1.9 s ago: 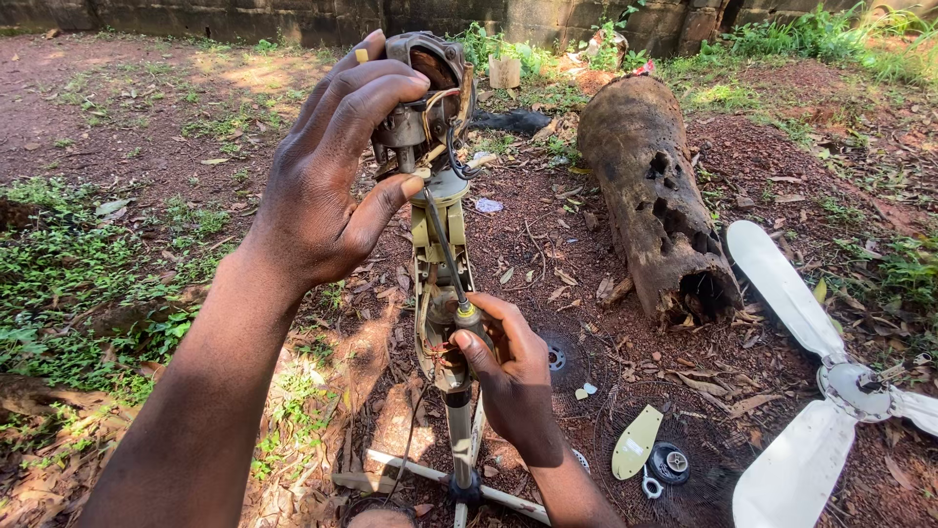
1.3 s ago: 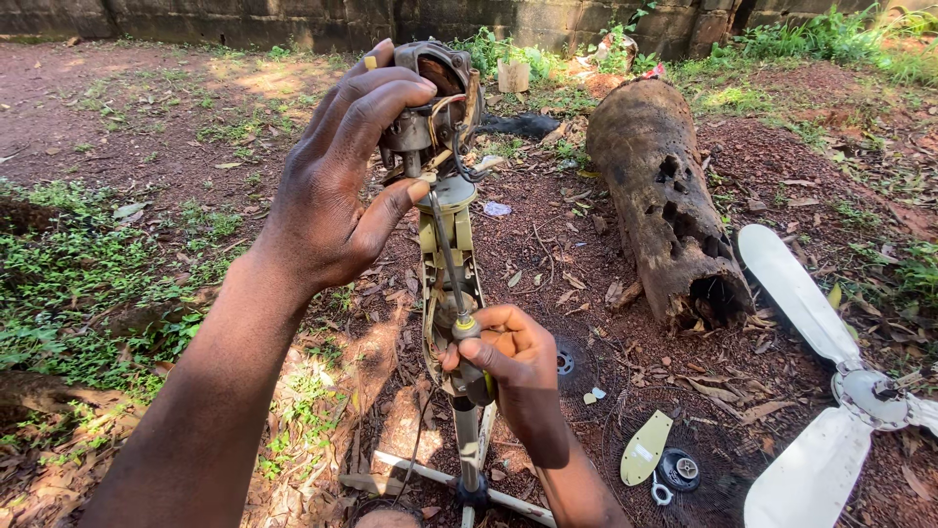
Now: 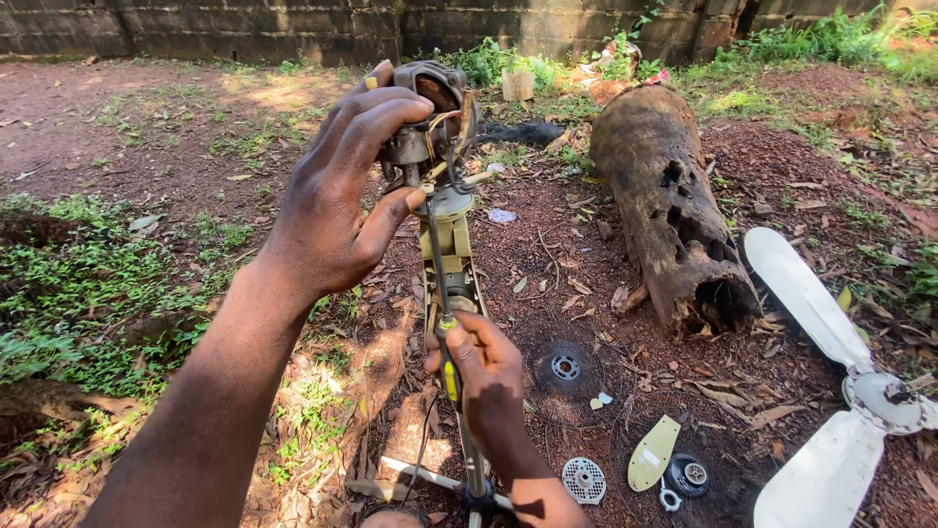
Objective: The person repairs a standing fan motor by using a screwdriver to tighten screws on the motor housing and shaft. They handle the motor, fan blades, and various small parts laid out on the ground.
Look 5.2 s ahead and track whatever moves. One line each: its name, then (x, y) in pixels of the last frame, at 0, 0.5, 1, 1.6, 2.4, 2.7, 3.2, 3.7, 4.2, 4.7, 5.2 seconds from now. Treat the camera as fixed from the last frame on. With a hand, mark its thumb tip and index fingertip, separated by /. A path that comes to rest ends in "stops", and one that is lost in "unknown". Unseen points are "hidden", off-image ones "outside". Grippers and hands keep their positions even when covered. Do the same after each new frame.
black and yellow screwdriver: (444, 311) (449, 315) (446, 324) (438, 322) (442, 319) (440, 319) (451, 312) (470, 311) (456, 318) (466, 334) (498, 343)
standing fan with exposed motor: (447, 261) (447, 260) (446, 266) (439, 267) (429, 268) (435, 270) (438, 269) (444, 268) (444, 266) (428, 284) (430, 299)
left hand: (421, 194)/(424, 111) (421, 190)/(426, 112) (421, 197)/(425, 117) (405, 186)/(411, 117) (411, 180)/(413, 117) (410, 191)/(416, 119) (425, 205)/(426, 122) (431, 203)/(431, 123) (423, 199)/(429, 120) (431, 214)/(384, 115) (425, 255)/(329, 166)
right hand: (453, 334)/(443, 324) (460, 331)/(443, 329) (454, 343)/(425, 342) (428, 351)/(437, 346) (436, 341)/(435, 343) (434, 345)/(440, 331) (452, 332)/(442, 319) (457, 332)/(479, 321) (477, 332)/(454, 333) (471, 363)/(458, 350) (500, 368)/(486, 360)

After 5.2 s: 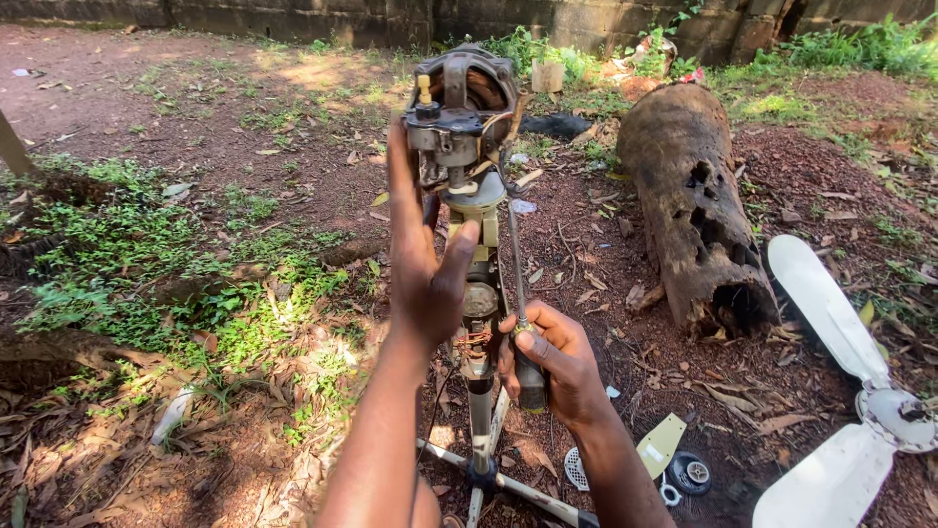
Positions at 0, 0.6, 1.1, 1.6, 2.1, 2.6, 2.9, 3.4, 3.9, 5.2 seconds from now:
black and yellow screwdriver: (522, 315) (559, 322) (543, 328) (484, 274) (584, 404) (580, 387) (612, 372) (728, 391) (674, 513) (639, 499)
standing fan with exposed motor: (473, 261) (450, 267) (439, 271) (428, 251) (464, 265) (470, 261) (463, 255) stops
left hand: (470, 224)/(392, 138) (460, 330)/(446, 300) (388, 284)/(378, 242) (400, 243)/(395, 212) (437, 258)/(419, 219) (448, 294)/(432, 257) (483, 337)/(454, 293) (559, 404)/(580, 405) (561, 449)/(575, 463) (560, 407)/(569, 416)
right hand: (522, 337)/(508, 331) (528, 333)/(516, 325) (501, 309)/(499, 329) (437, 292)/(474, 206) (572, 379)/(553, 378) (573, 368)/(547, 370) (633, 350)/(577, 347) (722, 365)/(705, 382) (668, 501)/(654, 495) (622, 521)/(629, 519)

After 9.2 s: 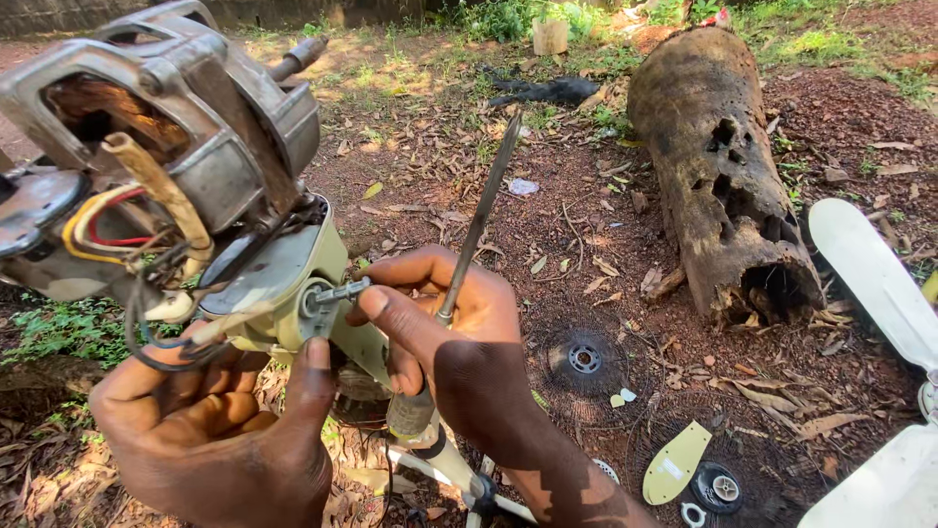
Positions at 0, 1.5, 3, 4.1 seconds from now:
black and yellow screwdriver: (447, 308) outside (402, 376) (407, 354)
standing fan with exposed motor: (340, 330) (300, 406) (280, 365) (290, 365)
silver metal bolt: (342, 293) (151, 464) hidden hidden
left hand: (316, 345)/(187, 333) (171, 397)/(221, 282) (14, 414)/outside (26, 393)/outside
right hand: (379, 300)/(371, 286) (173, 488)/(168, 410) (248, 345)/(321, 250) (279, 331)/(305, 274)

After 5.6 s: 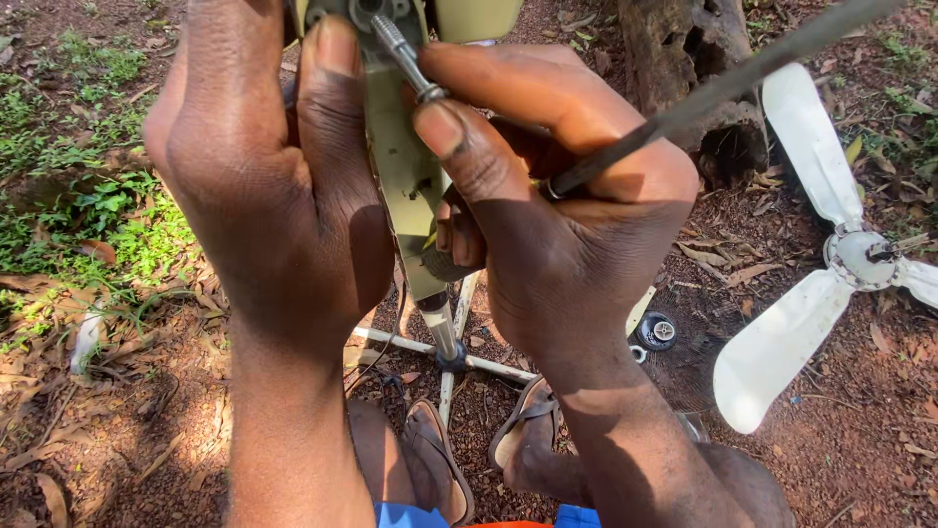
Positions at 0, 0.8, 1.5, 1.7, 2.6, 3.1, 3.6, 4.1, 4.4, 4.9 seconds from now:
black and yellow screwdriver: (564, 183) (526, 145) (552, 103) (548, 95) (559, 112) (544, 89) (510, 20) (481, 111) (476, 118) (467, 130)
standing fan with exposed motor: (393, 110) (383, 139) (402, 137) (405, 132) (399, 172) (390, 177) (353, 153) (365, 159) (351, 184) (369, 173)
silver metal bolt: (406, 59) (379, 77) (394, 61) (396, 55) (390, 90) (372, 116) hidden hidden hidden hidden
left hand: (316, 91)/outside (328, 82)/outside (369, 83)/outside (370, 83)/outside (393, 99)/(367, 38) (313, 134)/(306, 20) (338, 112)/(277, 59) (419, 145)/(314, 103) (390, 166)/(291, 91) (422, 137)/(313, 97)
right hand: (445, 123)/(458, 89) (409, 96)/(408, 70) (382, 83)/outside (394, 88)/outside (393, 123)/outside (476, 56)/(457, 14) (441, 12)/outside (378, 105)/outside (411, 108)/outside (375, 90)/(384, 4)

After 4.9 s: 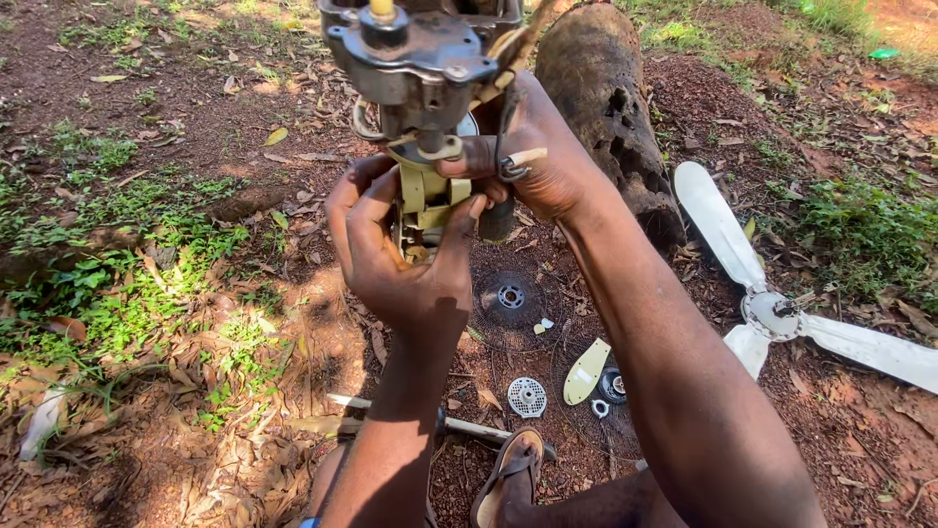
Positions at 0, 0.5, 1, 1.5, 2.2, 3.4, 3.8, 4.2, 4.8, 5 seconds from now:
black and yellow screwdriver: (500, 191) (537, 181) (577, 171) (620, 160) (579, 146) (647, 286) (631, 278) stops
standing fan with exposed motor: (432, 220) (445, 191) (459, 182) (464, 205) (469, 209) (468, 227) stops
left hand: (480, 194)/(406, 167) (486, 188)/(430, 178) (517, 174)/(429, 139) (507, 179)/(421, 142) (497, 194)/(421, 149) (467, 181)/(408, 156) (468, 192)/(434, 145) stops
right hand: (442, 163)/(438, 106) (503, 138)/(453, 98) (509, 108)/(459, 68) (545, 156)/(534, 143) (491, 154)/(515, 127) (691, 343)/(693, 276) (672, 341)/(680, 276) (669, 347)/(674, 278) (673, 352)/(674, 281) (676, 357)/(677, 287)

